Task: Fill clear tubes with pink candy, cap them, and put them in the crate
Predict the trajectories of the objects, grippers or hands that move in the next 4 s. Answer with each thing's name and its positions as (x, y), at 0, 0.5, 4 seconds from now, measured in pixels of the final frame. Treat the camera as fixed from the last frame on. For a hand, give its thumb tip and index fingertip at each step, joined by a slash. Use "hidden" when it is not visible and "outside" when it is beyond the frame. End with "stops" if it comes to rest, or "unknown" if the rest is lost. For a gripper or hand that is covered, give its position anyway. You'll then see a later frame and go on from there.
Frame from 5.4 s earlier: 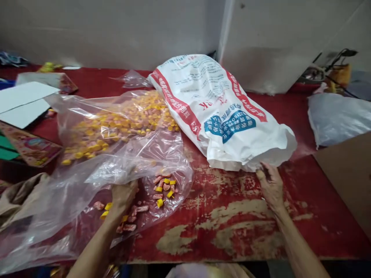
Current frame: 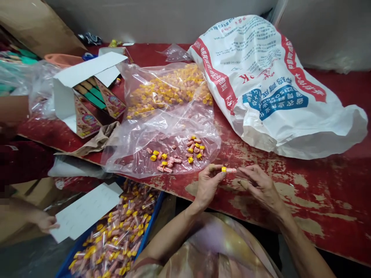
clear candy tube with yellow cap: (229, 170) (223, 178) (227, 178)
right hand: (245, 180)/(237, 169) (224, 185)/(221, 175) (273, 181)/(275, 178)

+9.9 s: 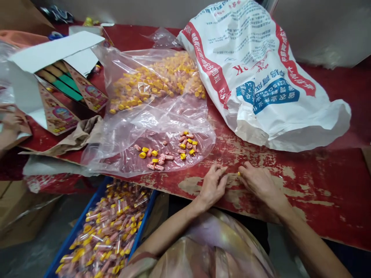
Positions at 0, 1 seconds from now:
clear candy tube with yellow cap: (239, 175) (222, 168)
left hand: (225, 176)/(231, 172) (213, 178)/(215, 167)
right hand: (238, 174)/(239, 176) (227, 173)/(228, 166)

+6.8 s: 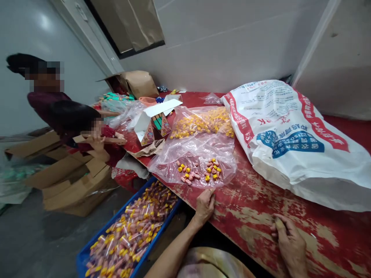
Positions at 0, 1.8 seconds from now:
left hand: (213, 196)/(217, 192) (169, 153)/(170, 148)

